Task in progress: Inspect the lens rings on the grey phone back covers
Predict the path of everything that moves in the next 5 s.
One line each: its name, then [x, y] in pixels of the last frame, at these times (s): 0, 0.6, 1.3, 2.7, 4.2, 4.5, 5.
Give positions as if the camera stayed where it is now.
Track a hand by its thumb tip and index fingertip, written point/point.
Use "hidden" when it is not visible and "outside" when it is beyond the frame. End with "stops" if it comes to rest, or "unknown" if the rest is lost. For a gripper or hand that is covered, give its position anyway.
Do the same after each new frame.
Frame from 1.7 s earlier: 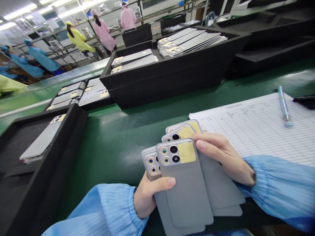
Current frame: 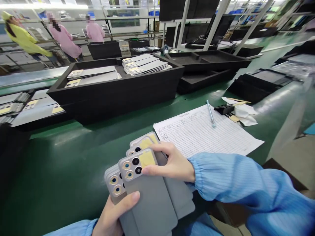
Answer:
stack of grey phone back covers: [172, 185] [163, 175] [169, 160] [169, 190] [158, 174] [161, 162] [167, 156]
small stack of grey phone back covers: [143, 197] [138, 207] [139, 207] [141, 206] [133, 209] [138, 207] [134, 215]
left hand: [140, 187]/[132, 159] [131, 185]/[141, 169] [134, 187]/[149, 177] [124, 192]/[141, 170] [126, 186]/[137, 164] [127, 188]/[138, 169] [131, 198]/[149, 181]
right hand: [143, 172]/[138, 156] [149, 148]/[144, 141] [156, 134]/[150, 124] [142, 174]/[139, 165] [147, 154]/[142, 148] [156, 138]/[150, 130] [160, 128]/[157, 113]

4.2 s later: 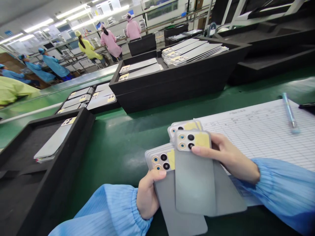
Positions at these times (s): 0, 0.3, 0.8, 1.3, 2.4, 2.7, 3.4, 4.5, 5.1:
stack of grey phone back covers: [204, 170] [207, 159] [216, 155] [215, 150] [211, 187] [204, 173] [212, 164] [214, 188] [214, 188]
small stack of grey phone back covers: [172, 193] [176, 193] [175, 199] [173, 197] [170, 192] [172, 192] [171, 189] [184, 194] [184, 194]
left hand: [167, 171]/[174, 155] [167, 173]/[175, 160] [173, 183]/[189, 174] [171, 179]/[183, 168] [172, 168]/[169, 151] [171, 170]/[176, 158] [164, 170]/[177, 167] [181, 178]/[180, 155] [181, 178]/[179, 156]
right hand: [191, 147]/[184, 140] [203, 132]/[194, 123] [210, 122]/[205, 105] [208, 120]/[205, 108] [182, 162]/[179, 151] [191, 144]/[190, 139] [204, 128]/[203, 123] [186, 163]/[177, 149] [185, 165]/[177, 149]

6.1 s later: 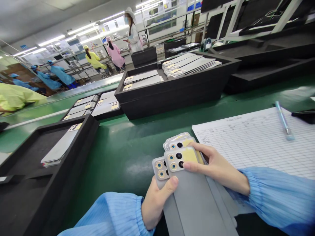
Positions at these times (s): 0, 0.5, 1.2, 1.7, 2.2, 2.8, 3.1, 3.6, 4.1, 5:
stack of grey phone back covers: [204, 187] [214, 174] [212, 186] [214, 191] [214, 191] [210, 197] stops
small stack of grey phone back covers: [172, 200] [168, 191] [179, 195] [182, 200] [182, 201] [180, 204] [181, 204] [181, 204] [183, 203] [184, 206]
left hand: [176, 175]/[177, 165] [164, 166]/[162, 162] [173, 174]/[173, 167] [181, 180]/[183, 172] [183, 183]/[183, 171] [164, 167]/[167, 173] [174, 173]/[166, 188] [179, 181]/[171, 180] [178, 190]/[167, 178] [178, 186]/[173, 182]
right hand: [184, 164]/[180, 153] [197, 144]/[190, 133] [188, 155]/[183, 153] [188, 154]/[185, 157] [187, 153]/[186, 158] [182, 173]/[185, 164] [183, 174]/[185, 165] [184, 176]/[186, 166] [186, 173]/[189, 163] [185, 175]/[186, 165]

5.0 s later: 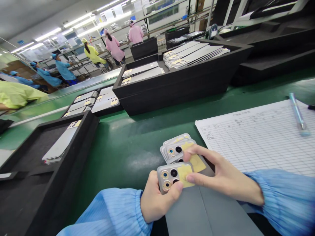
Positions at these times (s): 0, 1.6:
stack of grey phone back covers: [216, 197] [182, 147]
left hand: [179, 184]/[174, 179] [167, 166]/[150, 142]
right hand: [187, 173]/[188, 163] [192, 146]/[186, 137]

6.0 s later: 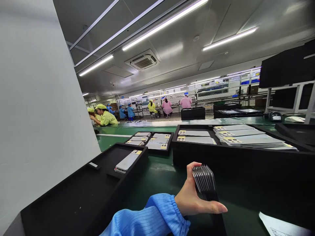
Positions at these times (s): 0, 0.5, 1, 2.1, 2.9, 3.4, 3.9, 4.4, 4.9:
stack of grey phone back covers: [208, 191] [209, 193] [218, 204] [235, 231] [233, 231] [235, 233] [237, 235] [235, 235] outside
left hand: [233, 219]/[204, 167] [231, 222]/[205, 168] [243, 228]/[211, 170] [209, 183]/[223, 181] [216, 188]/[222, 183] [216, 189]/[223, 184] [222, 193]/[223, 184] [215, 189]/[218, 185] [221, 203]/[217, 185]

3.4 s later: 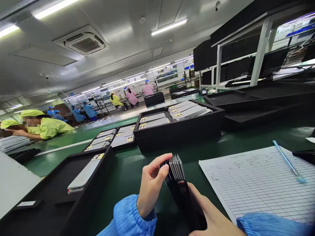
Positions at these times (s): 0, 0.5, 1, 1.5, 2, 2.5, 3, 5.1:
stack of grey phone back covers: [183, 191] [184, 193] [183, 193] [183, 194] [184, 196] [184, 197] [184, 197] [194, 181]
left hand: [168, 164]/[173, 157] [172, 166]/[173, 156] [167, 164]/[170, 159] [173, 173]/[170, 159] [172, 172]/[168, 162] [180, 177]/[169, 164] [178, 174]/[169, 165] outside/[171, 155]
right hand: outside/[174, 184] outside/[173, 185] outside/[174, 186] outside/[173, 186] outside/[172, 183] outside/[170, 186] outside/[170, 189] [190, 219]/[182, 177]

